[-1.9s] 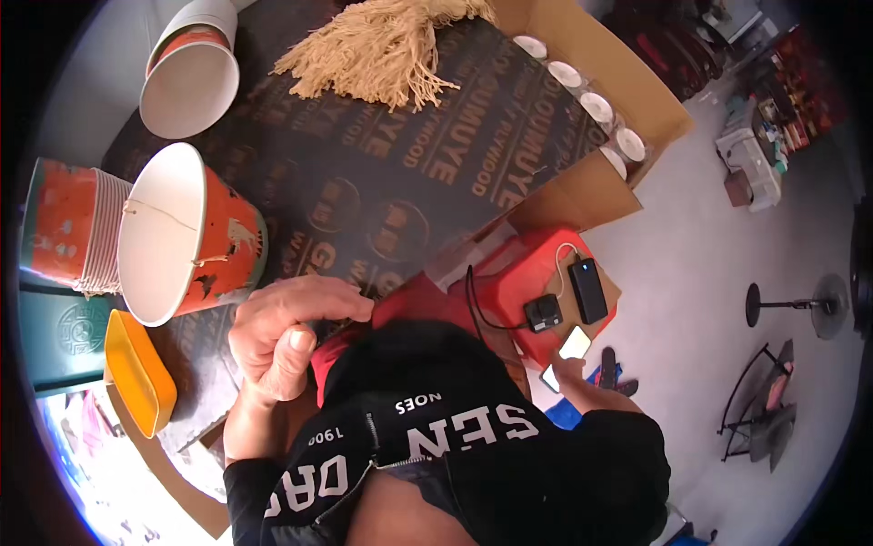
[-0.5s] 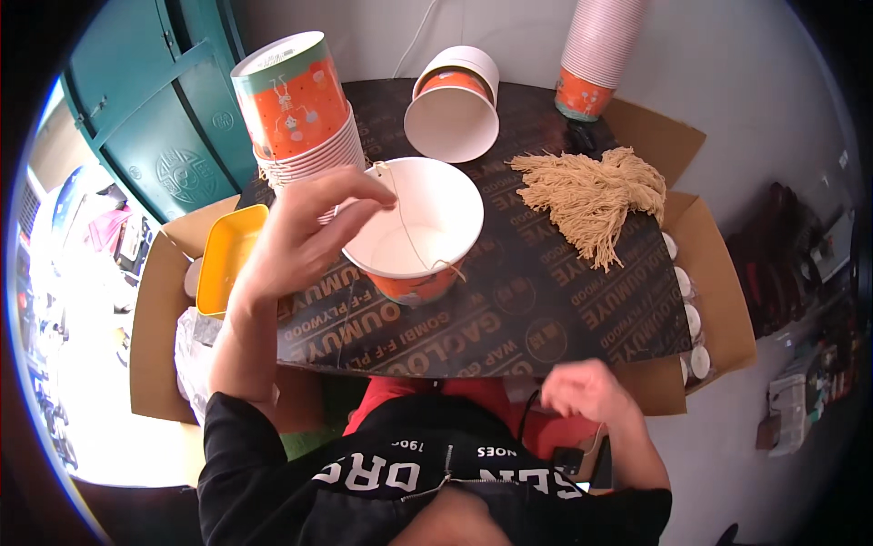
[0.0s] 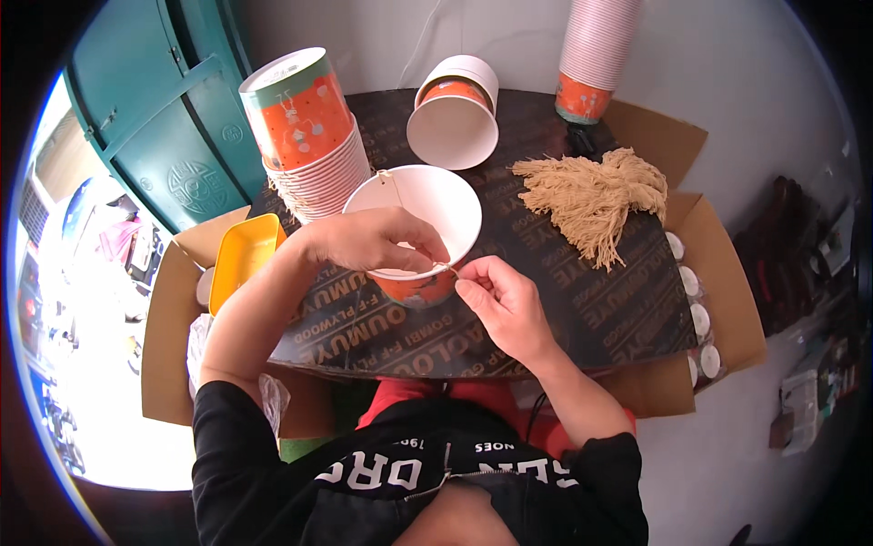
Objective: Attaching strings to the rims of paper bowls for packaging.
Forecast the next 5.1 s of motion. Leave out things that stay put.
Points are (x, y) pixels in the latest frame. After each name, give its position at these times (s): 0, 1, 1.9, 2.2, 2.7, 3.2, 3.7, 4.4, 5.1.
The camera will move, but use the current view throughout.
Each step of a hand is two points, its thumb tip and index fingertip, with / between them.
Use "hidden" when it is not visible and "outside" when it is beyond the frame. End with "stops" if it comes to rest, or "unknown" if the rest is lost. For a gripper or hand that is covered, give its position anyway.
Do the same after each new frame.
tan string: (442, 263) (440, 270) (450, 270) (449, 257) (452, 257) (451, 262) (453, 263) (457, 258) (458, 246)
left hand: (428, 268)/(440, 263) (425, 261)/(419, 259) (440, 252)/(446, 246) (440, 259)/(447, 252) (430, 284)/(432, 278) (438, 295)/(433, 292) (434, 286)/(434, 279) (438, 284)/(444, 288) (412, 291)/(417, 292)
right hand: (458, 283)/(461, 279) (459, 290)/(464, 289) (467, 275)/(475, 268) (456, 274)/(462, 269) (460, 278)/(466, 274) (457, 284)/(459, 279) (455, 291)/(457, 288) (466, 283)/(471, 283) (489, 269)/(495, 273)

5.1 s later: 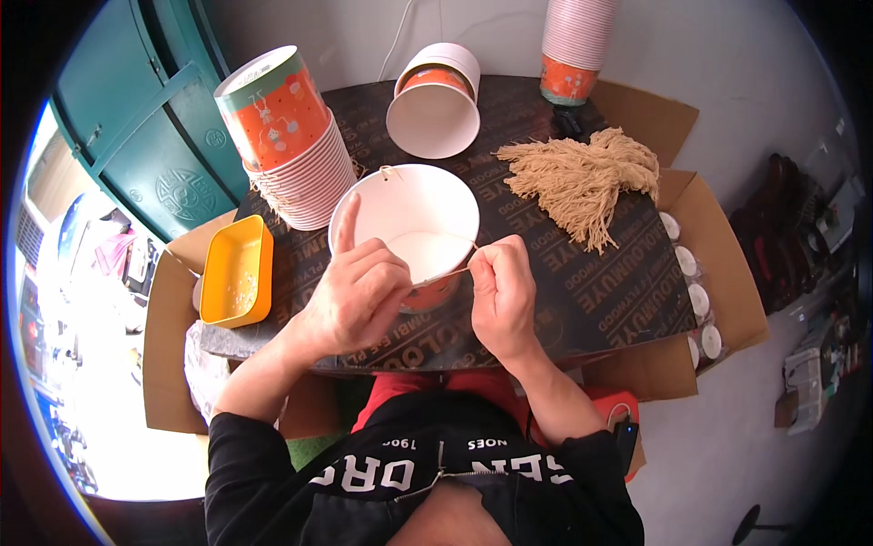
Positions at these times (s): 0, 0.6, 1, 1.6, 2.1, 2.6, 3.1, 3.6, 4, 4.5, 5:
orange and green paper bowl: (406, 236) (388, 232) (189, 206) (201, 77) (232, 62) (263, 84) (282, 99) stops
orange and green paper bowl: (432, 113) (432, 113) (432, 113) (432, 113) (432, 113) (432, 113) (432, 113) (432, 113) (434, 115) (427, 142) (411, 208)
tan string: (439, 235) (443, 241) (234, 207) hidden hidden hidden hidden hidden hidden hidden hidden
left hand: (396, 283)/(399, 285) (311, 213)/(304, 229) (152, 156)/(152, 150) (267, 46)/(263, 40) (300, 41)/(295, 47) (346, 85)/(340, 87) (297, 72)/(287, 45) (385, 141)/(375, 116) (396, 126)/(394, 142) (360, 147)/(366, 171) (342, 203)/(350, 228)
right hand: (475, 257)/(481, 261) (458, 293)/(461, 277) (525, 281)/(517, 268) (513, 286)/(507, 282) (505, 289)/(500, 285) (502, 292)/(496, 291) (499, 294)/(495, 295) (489, 237)/(489, 218) (476, 258)/(470, 252) (614, 236)/(614, 231) (603, 221)/(604, 217)

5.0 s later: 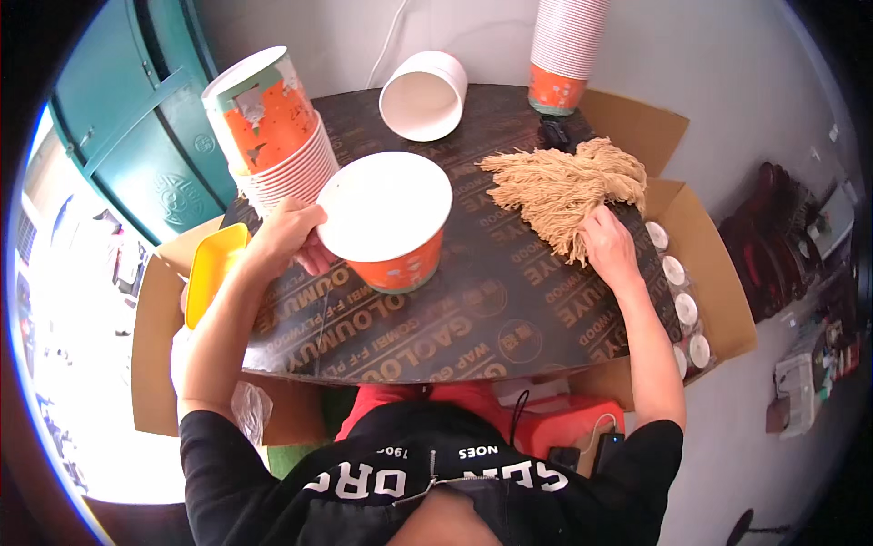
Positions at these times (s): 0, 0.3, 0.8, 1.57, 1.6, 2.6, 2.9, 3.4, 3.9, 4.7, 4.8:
orange and green paper bowl: (387, 221) (388, 225) (391, 228) (403, 235) (402, 233) (421, 213) (424, 213) (426, 214) (388, 225) (392, 234) (392, 234)
tan string: hidden hidden (500, 317) (429, 244) (428, 242) (506, 263) (508, 261) (496, 269) (492, 251) (504, 276) (494, 288)
left hand: (321, 215)/(329, 240) (322, 213)/(330, 242) (381, 275)/(374, 247) (364, 247)/(370, 244) (364, 248)/(370, 245) (401, 278)/(391, 270) (400, 276)/(390, 270) (388, 273)/(388, 269) (348, 280)/(347, 279) (271, 283)/(271, 274) (328, 301)/(320, 308)
right hand: (585, 231)/(587, 228) (579, 234)/(584, 233) (428, 348)/(425, 341) (444, 271)/(441, 259) (444, 271)/(440, 260) (411, 278)/(412, 266) (408, 278)/(412, 268) (402, 280)/(405, 271) (410, 264)/(405, 259) (441, 303)/(419, 298) (433, 322)/(413, 316)

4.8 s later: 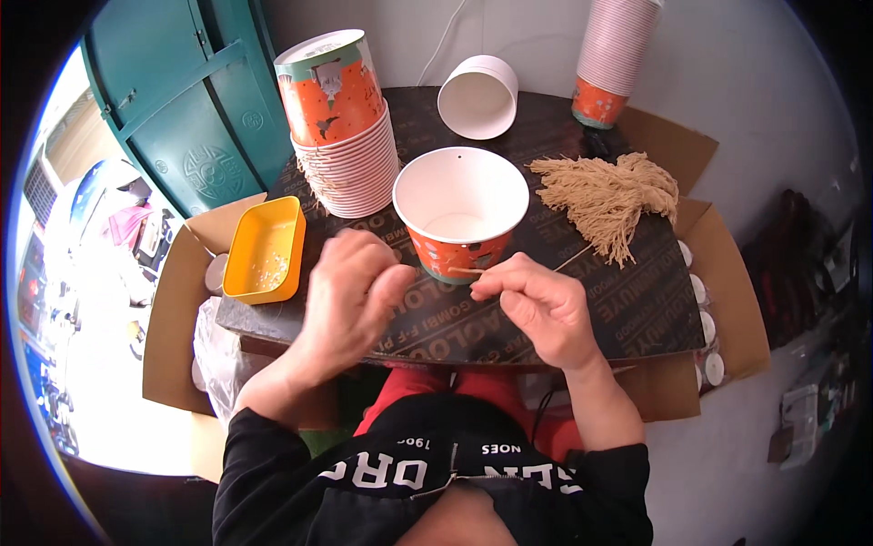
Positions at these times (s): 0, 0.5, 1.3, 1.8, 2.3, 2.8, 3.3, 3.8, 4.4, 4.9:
orange and green paper bowl: (461, 214) (461, 214) (461, 214) (461, 214) (450, 233) (451, 236) (447, 234) (443, 234) (447, 237) (458, 235)
tan string: (559, 268) (547, 289) (543, 294) (551, 294) (572, 275) (570, 275) (565, 277) (557, 281) (554, 284) (586, 274)
left hand: (400, 267)/(388, 276) (451, 279)/(437, 304) (451, 288)/(439, 308) (423, 261)/(424, 245) (451, 283)/(450, 270) (437, 250)/(440, 248) (458, 252)/(471, 238) (472, 260)/(469, 258) (486, 266)/(480, 273) (492, 280)/(487, 266)
right hand: (501, 296)/(483, 289) (476, 310)/(473, 289) (465, 312)/(469, 306) (483, 305)/(489, 305) (505, 289)/(517, 298) (502, 281)/(510, 288) (497, 275)/(504, 280) (487, 282)/(494, 278) (490, 290)/(490, 287) (536, 288)/(526, 292)

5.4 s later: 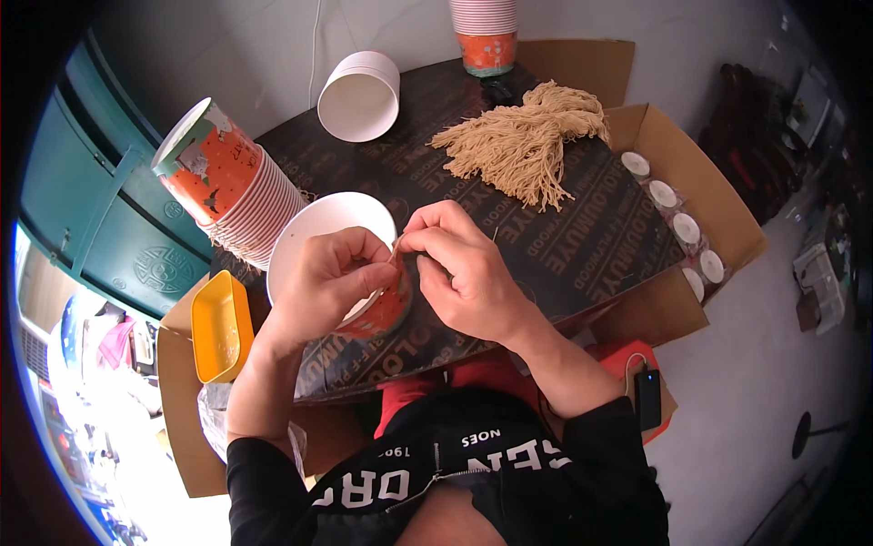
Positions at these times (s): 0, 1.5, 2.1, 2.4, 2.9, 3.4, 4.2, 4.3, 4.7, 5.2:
left hand: (391, 275)/(386, 272) (400, 264)/(399, 252) (391, 257)/(389, 246) (393, 256)/(390, 247) (397, 258)/(389, 250) (373, 245)/(373, 252) (370, 240)/(362, 237) (372, 251)/(364, 243) (380, 263)/(372, 259) (392, 271)/(387, 261)
right hand: (427, 257)/(407, 250) (418, 261)/(416, 254) (424, 248)/(411, 233) (415, 255)/(397, 239) (411, 252)/(411, 247) (423, 276)/(418, 270) (415, 266)/(411, 262) (413, 260)/(410, 257) (402, 256)/(401, 261) (404, 252)/(396, 267)

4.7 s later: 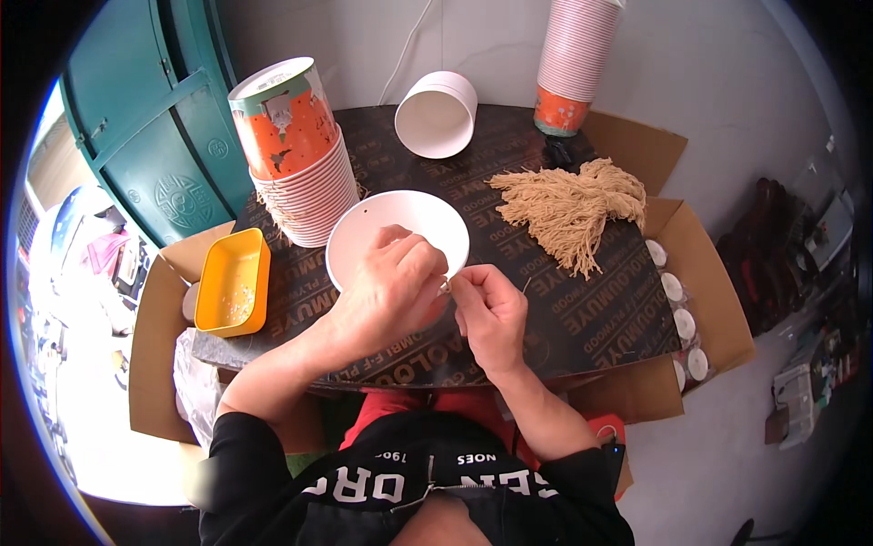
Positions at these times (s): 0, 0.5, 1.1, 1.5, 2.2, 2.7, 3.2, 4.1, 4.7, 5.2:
tan string: (447, 284) (454, 284) (454, 291) (460, 291) (457, 294) (503, 254) (500, 254) (491, 313) (482, 284) (485, 277)
left hand: (437, 280)/(436, 274) (443, 290)/(443, 279) (444, 288)/(443, 286) (431, 275)/(427, 274) (423, 267)/(417, 271) (313, 246)/(347, 238) (421, 313)/(422, 302) (426, 358)/(423, 357) (420, 321)/(418, 316) (394, 306)/(395, 289)
right hand: (454, 279)/(451, 283) (458, 276)/(444, 287) (467, 280)/(444, 290) (472, 301)/(477, 294) (489, 290)/(484, 304) (533, 243)/(526, 249) (537, 272)/(511, 265) (506, 289)/(501, 275) (444, 325)/(446, 315) (466, 321)/(473, 322)

